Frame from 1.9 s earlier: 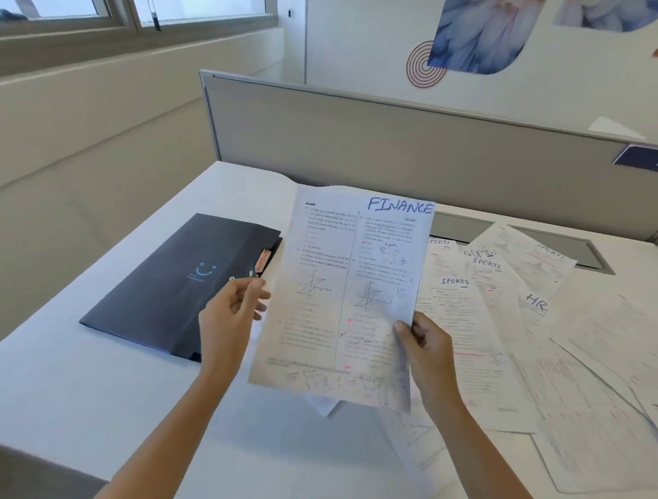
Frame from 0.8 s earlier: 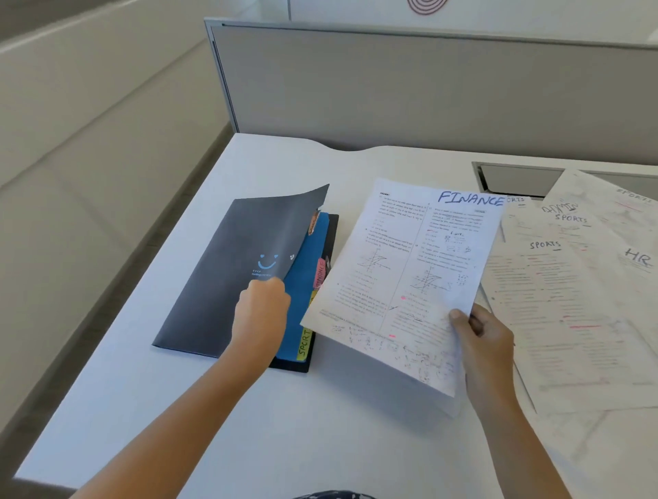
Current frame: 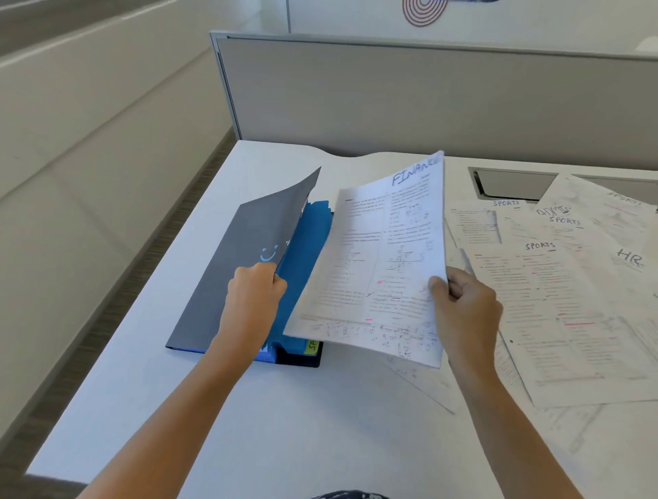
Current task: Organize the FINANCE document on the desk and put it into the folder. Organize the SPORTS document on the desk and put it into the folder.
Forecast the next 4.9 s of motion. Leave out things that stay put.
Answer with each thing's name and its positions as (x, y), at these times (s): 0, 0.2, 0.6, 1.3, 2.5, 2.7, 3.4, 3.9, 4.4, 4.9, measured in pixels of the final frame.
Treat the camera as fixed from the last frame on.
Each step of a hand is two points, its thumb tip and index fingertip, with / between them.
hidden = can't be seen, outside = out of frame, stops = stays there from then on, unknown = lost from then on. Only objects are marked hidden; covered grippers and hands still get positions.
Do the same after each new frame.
dark smiley folder with colored tabs: (247, 268) (247, 265) (245, 265) (265, 267) (265, 283) stops
FINANCE document: (378, 262) (347, 267) (335, 254) (301, 291) hidden hidden hidden hidden hidden hidden
SPORTS sheet: (550, 319) (550, 319) (550, 319) (550, 319) (550, 319) (550, 319) (587, 302) (504, 282) (453, 275) (444, 275)
SPORTS sheet: (576, 242) (576, 242) (576, 242) (576, 242) (576, 242) (576, 242) (576, 242) (576, 242) (551, 272) (548, 266)
left hand: (265, 275)/(263, 292) (268, 276)/(265, 294) (271, 271)/(272, 291) (278, 277)/(279, 291) (413, 313)/(413, 307) (469, 334)/(454, 316) (502, 313)/(486, 299) (471, 308)/(470, 293) (430, 300)/(429, 285) (420, 297)/(421, 282)
right hand: (439, 282)/(433, 296) (407, 273)/(393, 273) (395, 251)/(387, 241) (303, 279)/(300, 289) (597, 346)/(591, 330) (643, 358)/(657, 342) outside (622, 338)/(617, 330) (598, 298)/(637, 290) (610, 295)/(624, 296)

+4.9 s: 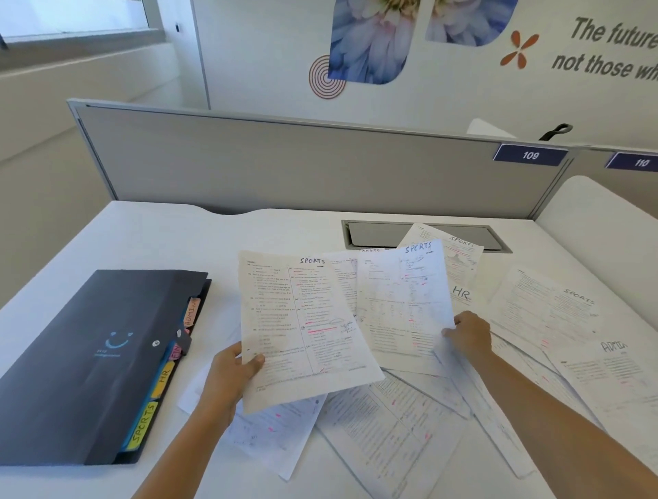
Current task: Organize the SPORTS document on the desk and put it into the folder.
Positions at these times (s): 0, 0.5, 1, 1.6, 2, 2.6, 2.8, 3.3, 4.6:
SPORTS sheet: (302, 327) (296, 332) (316, 433) hidden hidden hidden hidden hidden hidden
SPORTS sheet: (405, 307) (399, 254) (314, 351) (309, 358) (301, 358) (298, 354) (305, 356) (311, 418) hidden
SPORTS sheet: (347, 273) (347, 273) (347, 273) (369, 299) (369, 301) (414, 259) (381, 265) (317, 342) (357, 334)
left hand: (261, 356)/(262, 340) (255, 359)/(259, 343) (256, 357)/(265, 386) (261, 377)/(258, 372) (252, 376)/(250, 372) (248, 379)/(248, 371) (254, 376)/(255, 370) (263, 362)/(266, 370) (310, 363)/(312, 353)
right hand: (442, 329)/(453, 329) (459, 277)/(459, 277) (368, 349)/(369, 348) (397, 330)/(437, 313) (404, 333)/(438, 327) (463, 291)/(460, 296) (435, 309)/(432, 315) (376, 376)/(379, 378) (518, 351)/(523, 324)

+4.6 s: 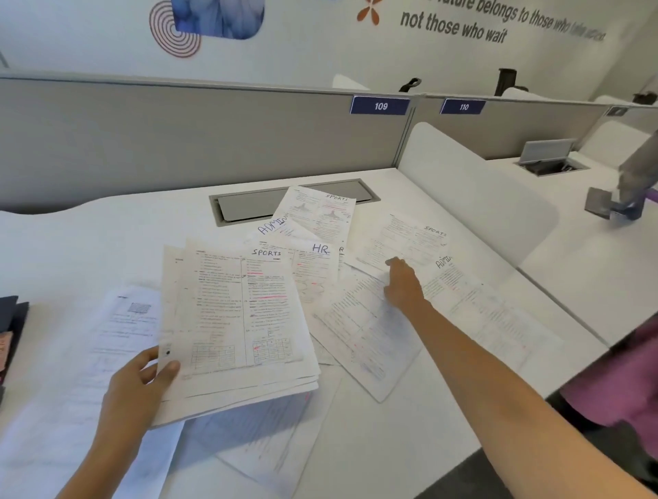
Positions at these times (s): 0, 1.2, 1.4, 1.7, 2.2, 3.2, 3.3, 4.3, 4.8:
SPORTS sheet: (239, 314) (193, 346) (194, 386) (231, 394) (234, 392) hidden hidden hidden hidden
SPORTS sheet: (401, 247) (259, 282) (222, 305) (223, 311) (223, 308) (220, 313) (217, 316) (189, 261) (170, 184)
SPORTS sheet with histograms: (319, 214) (319, 214) (319, 214) (319, 214) (312, 215) (282, 171) (275, 182) (213, 338) (201, 310)
left hand: (174, 364)/(175, 352) (134, 359)/(163, 368) (141, 359)/(164, 373) (167, 366)/(170, 372) (188, 372)/(172, 372) (175, 384)/(171, 376) (173, 387)/(172, 378) (169, 370)/(169, 357) (138, 358)/(140, 334)
right hand: (387, 287)/(389, 262) (247, 344)/(231, 323) (221, 366)/(207, 358) (256, 302)/(250, 300) (336, 239)/(348, 229) (330, 184)/(327, 185) (325, 180)/(321, 181) (279, 327)/(275, 318) (269, 306)/(261, 299)

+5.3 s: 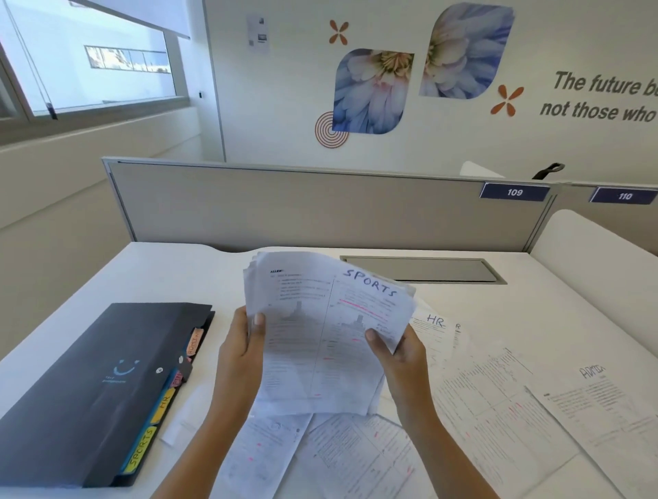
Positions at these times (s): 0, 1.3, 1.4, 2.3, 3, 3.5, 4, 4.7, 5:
dark smiley folder with colored tabs: (103, 389) (103, 389) (103, 389) (103, 389) (122, 384) (112, 387) (100, 384) (84, 382) (81, 380)
SPORTS sheet with histograms: (321, 334) (324, 363) (328, 366) (246, 357) (248, 370) (236, 372) (223, 366) (151, 364) (135, 360)
left hand: (261, 311)/(274, 317) (260, 382)/(271, 389) (261, 390)/(273, 388) (173, 375)/(180, 374) (155, 424)/(114, 385) (114, 446)/(137, 387) (108, 441)/(128, 388) (72, 418)/(115, 367) (70, 418)/(111, 369)
right hand: (366, 330)/(375, 311) (376, 369)/(378, 347) (375, 374)/(378, 350) (307, 379)/(308, 396) (297, 401)/(296, 399) (288, 395)/(284, 395) (281, 388)/(275, 396) (218, 367)/(214, 381) (203, 358)/(197, 369)

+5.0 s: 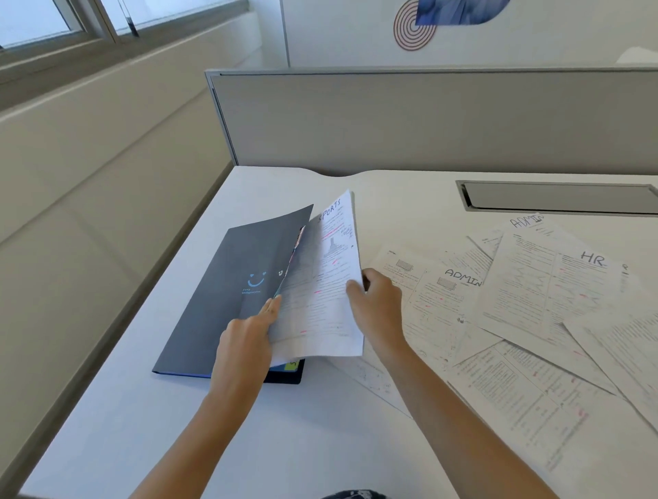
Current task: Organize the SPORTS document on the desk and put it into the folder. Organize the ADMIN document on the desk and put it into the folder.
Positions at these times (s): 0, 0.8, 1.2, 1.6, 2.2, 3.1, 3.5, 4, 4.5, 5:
dark smiley folder with colored tabs: (234, 294) (236, 296) (234, 300) (239, 302) (313, 306) stops
SPORTS sheet with histograms: (317, 283) (298, 309) (287, 340) hidden hidden hidden hidden hidden hidden hidden
ADMIN sheet: (427, 309) (427, 309) (427, 309) (427, 309) (427, 309) (651, 328) outside outside outside (591, 369)
left hand: (250, 328)/(273, 288) (248, 327)/(282, 295) (269, 312)/(289, 300) (282, 341)/(295, 334) (344, 320)/(339, 304) (410, 338)/(392, 309) (477, 342)/(472, 324) (489, 346)/(491, 329) (478, 358)/(478, 342) (447, 352)/(446, 337)
right hand: (359, 284)/(360, 295) (301, 301)/(298, 318) (281, 313)/(272, 325) (364, 307)/(352, 308) (489, 356)/(485, 340) (544, 345)/(538, 337) (597, 374)/(590, 358) outside outside/(652, 398) outside

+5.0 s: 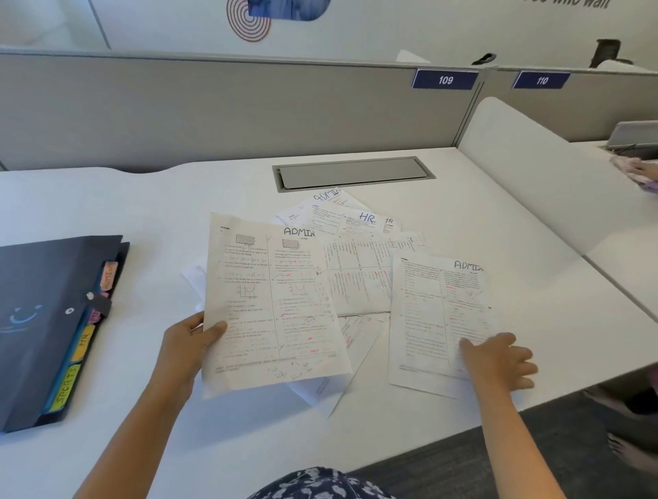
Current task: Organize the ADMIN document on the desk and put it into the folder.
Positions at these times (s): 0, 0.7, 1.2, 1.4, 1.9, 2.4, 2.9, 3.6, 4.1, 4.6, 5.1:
ADMIN sheet: (272, 303) (258, 319) hidden hidden hidden hidden hidden hidden hidden hidden hidden
ADMIN sheet: (444, 324) (374, 265) (270, 331) (269, 328) (256, 314) (268, 313) (269, 304) (279, 309) (290, 311) (286, 313) (273, 317)
HR sheet: (365, 273) (365, 273) (365, 273) (365, 273) (395, 271) (412, 273) (438, 271) (445, 276) (495, 189) (463, 262) (458, 268)
printed sheet with pen marks: hidden hidden hidden hidden (318, 272) (318, 272) (318, 272) (318, 272) (318, 272) (318, 272) (379, 271)
left hand: (224, 324)/(224, 311) (206, 334)/(211, 322) (210, 316)/(226, 322) (214, 331)/(218, 318) (198, 318)/(201, 303) (212, 313)/(216, 300) (212, 306)/(215, 294) (229, 304)/(231, 292) (241, 304)/(243, 292) (238, 310)/(240, 297) (225, 310)/(226, 299)
right hand: (464, 345)/(506, 348) (396, 309)/(397, 297) (325, 315)/(320, 311) (338, 299)/(335, 297) (399, 302)/(404, 289) (355, 313)/(383, 286) (442, 321)/(436, 297) (448, 324)/(451, 329) (495, 245)/(495, 263) (473, 295)/(486, 296) (340, 311)/(382, 284)

